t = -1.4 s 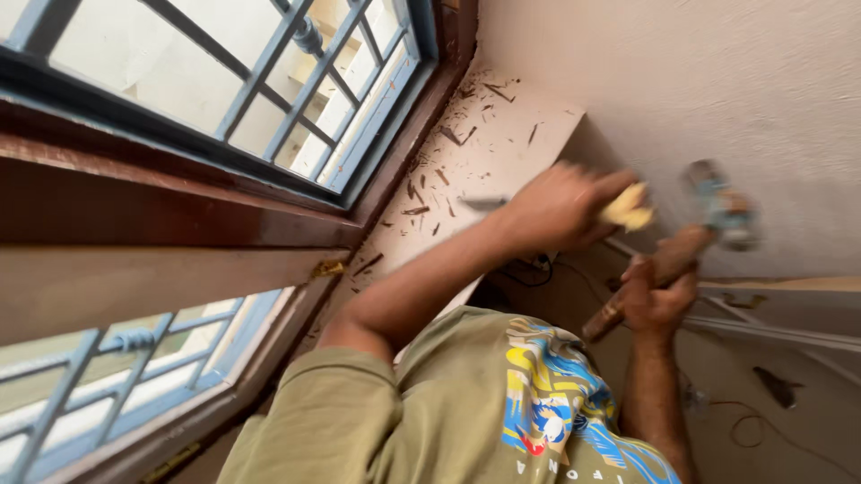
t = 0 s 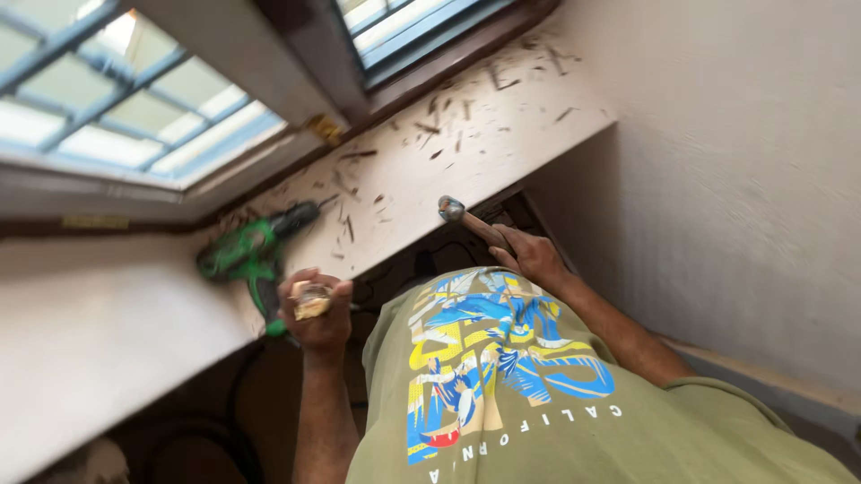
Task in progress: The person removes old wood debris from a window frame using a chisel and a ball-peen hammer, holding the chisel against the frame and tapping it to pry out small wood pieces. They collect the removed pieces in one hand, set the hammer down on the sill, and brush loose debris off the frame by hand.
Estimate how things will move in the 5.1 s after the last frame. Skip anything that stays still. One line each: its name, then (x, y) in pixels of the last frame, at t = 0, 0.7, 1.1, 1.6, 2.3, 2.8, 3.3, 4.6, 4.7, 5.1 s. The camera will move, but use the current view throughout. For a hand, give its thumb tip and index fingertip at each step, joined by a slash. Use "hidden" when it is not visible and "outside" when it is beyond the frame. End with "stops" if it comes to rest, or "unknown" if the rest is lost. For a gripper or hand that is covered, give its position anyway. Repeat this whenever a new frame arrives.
wide chisel with yellow wooden handle: (312, 298) (625, 43) (682, 37) outside (689, 3) (670, 15) (633, 41) (602, 42) (573, 104) (598, 209)
ball-peen hammer with wooden handle: (479, 227) (578, 284) (591, 323) (655, 294) (749, 171) (737, 235) (640, 206) (600, 210) (615, 246) (582, 263)
left hand: (351, 284)/(323, 278) (695, 92)/(701, 79) (748, 78)/(759, 51) (814, 25)/outside (782, 52)/(798, 8) (751, 76)/(753, 44) (680, 114)/(685, 91) (657, 117)/(652, 99) (650, 144)/(650, 126) (621, 235)/(624, 223)
right hand: (493, 253)/(497, 226) (562, 299)/(565, 294) (571, 335)/(567, 339) (625, 313)/(633, 306) (716, 196)/(742, 188) (696, 218)/(713, 205) (616, 209)/(621, 203) (589, 212)/(584, 207) (593, 237)/(597, 233) (566, 266)/(578, 250)

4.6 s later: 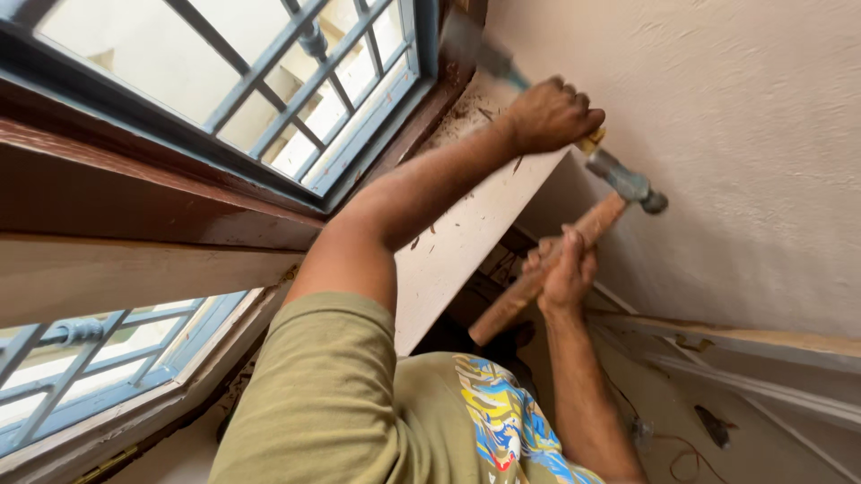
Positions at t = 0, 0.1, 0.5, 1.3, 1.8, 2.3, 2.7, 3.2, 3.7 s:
wide chisel with yellow wooden handle: (522, 86) (519, 148) (585, 256) (603, 326) (597, 364) hidden hidden hidden (592, 454)
ball-peen hammer with wooden handle: (584, 233) (613, 261) (588, 285) (643, 347) (633, 383) (621, 413) (612, 435) (601, 463) (600, 446)
left hand: (599, 133)/(588, 119) (604, 161)/(597, 144) (617, 275)/(615, 259) (522, 16)/outside (486, 39)/(445, 8) (474, 111)/(460, 78) (488, 116)/(485, 108) unknown
right hand: (575, 239)/(568, 233) (588, 260)/(590, 252) (575, 294)/(579, 274) (613, 350)/(639, 344) (600, 389)/(621, 396) (598, 419)/(624, 423) (597, 422)/(627, 426) (583, 464)/(620, 470) (576, 463)/(604, 450)

